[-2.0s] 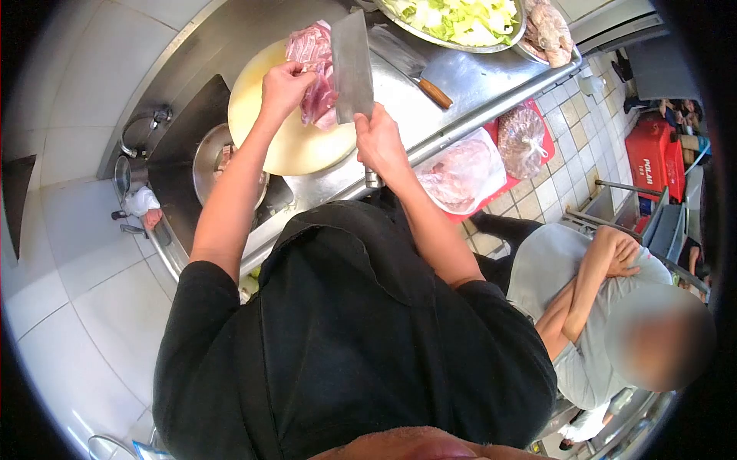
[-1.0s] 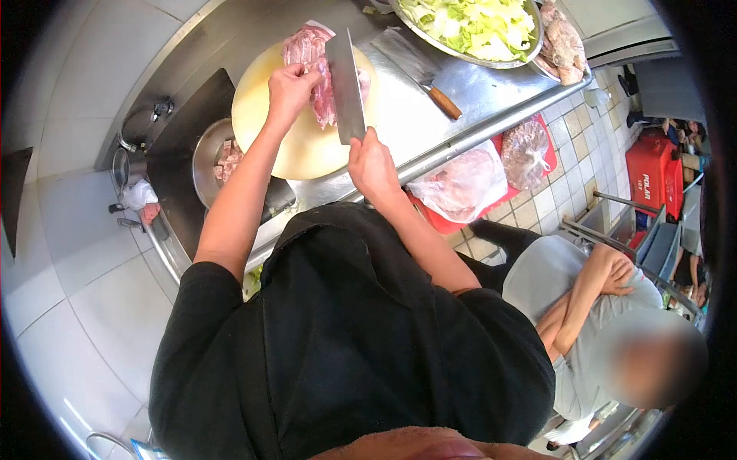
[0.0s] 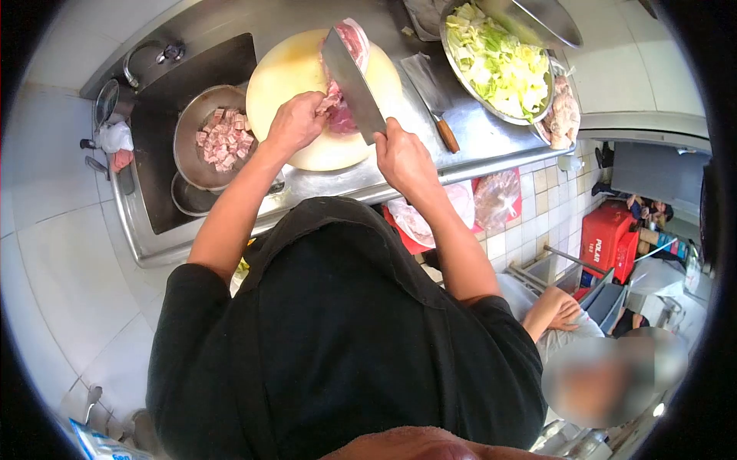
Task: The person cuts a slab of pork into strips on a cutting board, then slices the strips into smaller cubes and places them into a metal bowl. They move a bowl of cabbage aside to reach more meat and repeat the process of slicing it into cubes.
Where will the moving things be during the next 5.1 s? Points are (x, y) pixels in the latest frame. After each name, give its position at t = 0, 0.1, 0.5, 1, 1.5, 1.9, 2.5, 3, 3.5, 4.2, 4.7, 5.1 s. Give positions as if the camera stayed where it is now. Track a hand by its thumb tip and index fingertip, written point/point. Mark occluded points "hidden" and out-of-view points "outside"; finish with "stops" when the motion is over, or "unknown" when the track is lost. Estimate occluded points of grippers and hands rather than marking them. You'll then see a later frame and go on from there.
steel cleaver: (356, 92) (354, 92) (340, 92) (349, 81) (337, 75) (344, 108) (338, 105) (327, 78) (331, 104) (333, 107) (337, 141) (359, 80)
pork slab: (347, 76) (345, 74) (347, 72) (361, 82) (361, 75) (357, 79) (360, 77) (355, 78) (359, 82) (359, 94) stops
short pork strip: hidden hidden hidden hidden hidden hidden hidden hidden (304, 115) (289, 140) (298, 149) (300, 148)
left hand: (323, 116)/(322, 104) (327, 114)/(326, 104) (329, 121)/(330, 111) (332, 116)/(334, 111) (323, 117)/(325, 109) (311, 114)/(308, 106) (319, 115)/(314, 110) (315, 116)/(311, 111) (303, 120)/(303, 115) (276, 145)/(279, 143) (282, 157)/(279, 163) (288, 159)/(283, 171)
right hand: (379, 137)/(390, 137) (382, 136)/(393, 133) (383, 131)/(391, 129) (370, 112)/(382, 115) (346, 102)/(358, 112) (358, 134)/(368, 143) (344, 133)/(353, 135) (320, 117)/(336, 117) (342, 132)/(353, 134) (349, 141)/(359, 138) (355, 175)/(366, 178) (337, 164)/(350, 159)

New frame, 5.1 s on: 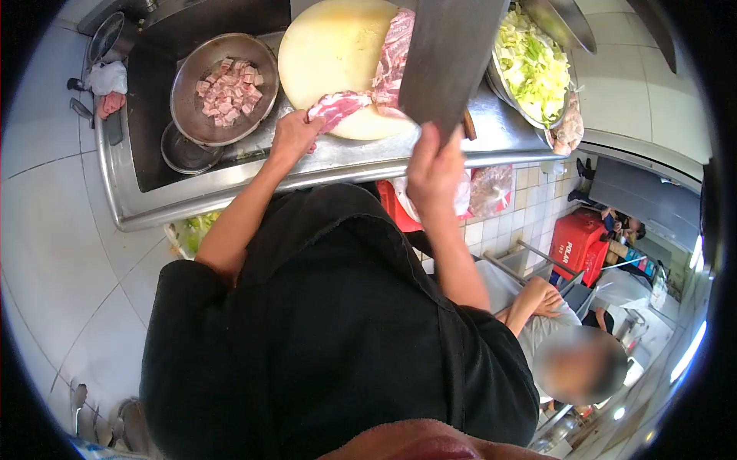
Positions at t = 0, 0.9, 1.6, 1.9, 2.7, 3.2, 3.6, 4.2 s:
steel cleaver: (451, 58) (382, 116) (376, 112) (475, 51) (367, 118) (574, 76) (369, 118) (528, 71)
left hand: (323, 118)/(313, 130) (325, 116)/(317, 129) (323, 124)/(319, 138) (318, 122)/(313, 132) (331, 121)/(327, 126) (313, 125)/(312, 132) (339, 120)/(332, 118) (318, 122)/(310, 122)
right hand: (413, 131)/(421, 128) (399, 145)/(407, 152) (395, 140)/(401, 154) (467, 110)/(455, 126) (384, 152)/(393, 158) (477, 127)/(470, 139) (381, 152)/(388, 158) (452, 137)/(446, 135)

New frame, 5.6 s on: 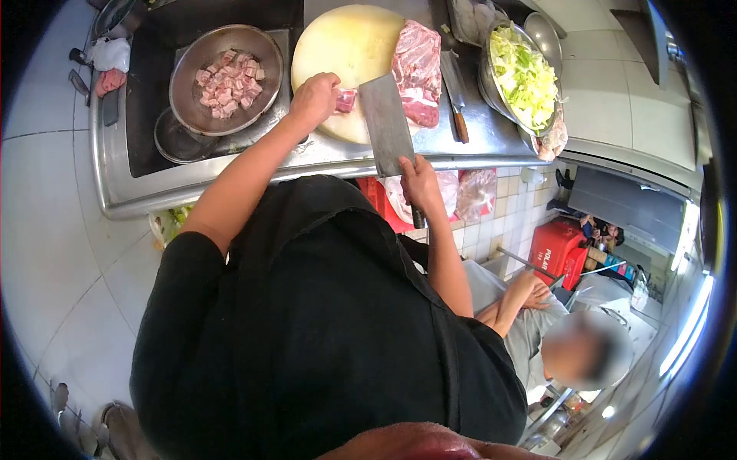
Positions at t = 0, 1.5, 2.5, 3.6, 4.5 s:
steel cleaver: (387, 127) (357, 116) (432, 107) (392, 116) (433, 145)
short pork strip: (347, 101) (369, 106) stops
left hand: (342, 94)/(338, 88) (316, 115)/(314, 102) (340, 93)/(342, 93) (276, 85)/(275, 74) (312, 76)/(311, 43)
right hand: (402, 158)/(403, 166) (372, 152)/(382, 156) (435, 151)/(426, 166) (396, 156)/(397, 167) (430, 182)/(429, 195)

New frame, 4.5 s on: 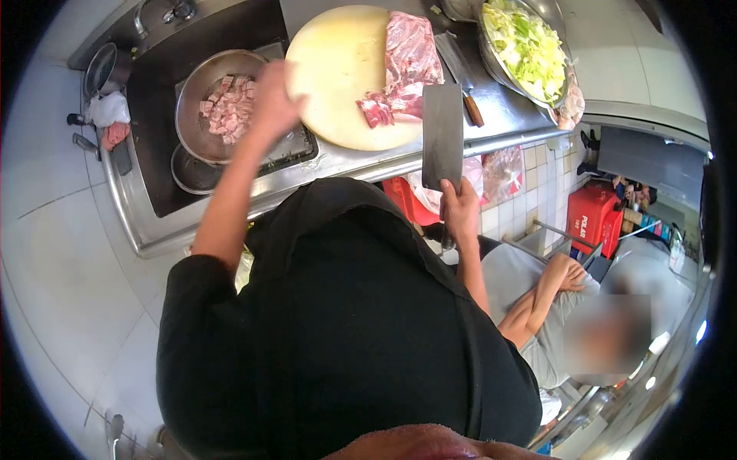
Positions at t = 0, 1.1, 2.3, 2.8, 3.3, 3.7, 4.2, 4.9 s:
steel cleaver: (442, 140) (483, 110) hidden hidden hidden hidden hidden hidden
wooden-handled knife: (458, 76) (458, 76) (458, 76) (458, 76) (460, 73) (461, 79) (425, 70) (382, 20)
pork slab: (411, 64) (411, 64) (411, 64) (415, 65) (418, 64) (366, 55) (370, 54) (364, 53)
left hand: (304, 94)/(295, 62) (248, 92)/(234, 81) (320, 104)/(320, 98) (415, 69)/(396, 73) (416, 61)/(408, 49) (364, 63)/(334, 54) (354, 22)/(344, 2) (356, 25)/(354, 8)
right hand: (444, 181)/(446, 193) (484, 147)/(489, 150) outside (470, 123)/(478, 111) (462, 110)/(466, 106) (452, 121)/(452, 120) (434, 109)/(428, 105) (406, 49)/(395, 57)

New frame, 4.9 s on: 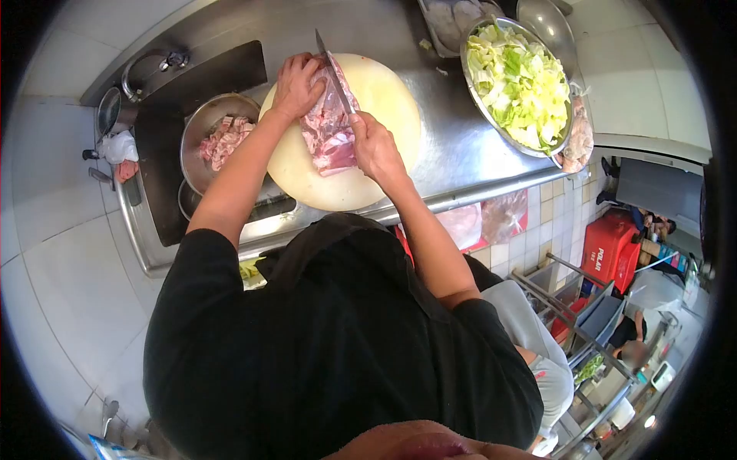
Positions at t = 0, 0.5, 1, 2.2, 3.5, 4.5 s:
wooden-handled knife: (336, 80) (320, 56) (317, 72) (320, 82) (338, 122) (320, 87)
left hand: (322, 81)/(320, 61) (323, 83)/(320, 65) (324, 84)/(320, 66) (341, 127)/(337, 107) (350, 151)/(345, 123) (319, 110)/(309, 88)
right hand: (356, 115)/(354, 119) (338, 88)/(341, 96) (341, 101)/(344, 108) (345, 112)/(349, 117) (368, 157)/(369, 160) (351, 124)/(355, 128)

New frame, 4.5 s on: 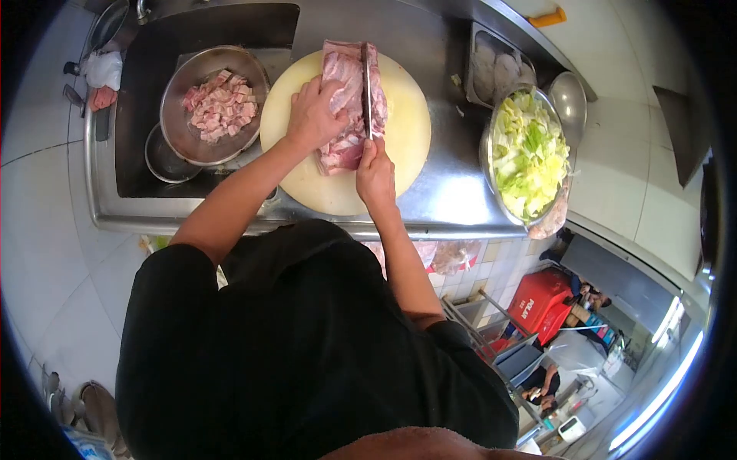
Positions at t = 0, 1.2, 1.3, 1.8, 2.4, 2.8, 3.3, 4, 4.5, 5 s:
wooden-handled knife: (367, 99) (375, 163) (373, 156) (372, 98) (381, 15) (391, 101) (376, 93) (383, 89) (375, 85) (365, 100)
pork slab: (348, 108) (348, 108) (348, 108) (347, 105) (346, 113) (350, 121) (350, 118) (351, 122) stops
left hand: (341, 111)/(341, 85) (352, 140)/(330, 92) (351, 142)/(331, 94) (347, 138)/(331, 90) (340, 148)/(324, 103) (345, 149)/(329, 101) (342, 116)/(326, 108) (347, 75)/(346, 46) (340, 77)/(341, 56) (343, 77)/(345, 59)
right hand: (370, 141)/(369, 143) (383, 208)/(374, 205) (379, 200)/(374, 196) (379, 144)/(375, 144) (388, 48)/(381, 56) (400, 141)/(396, 139) (387, 127)/(383, 130) (395, 129)/(379, 144) (390, 133)/(378, 139) (376, 150)/(371, 152)

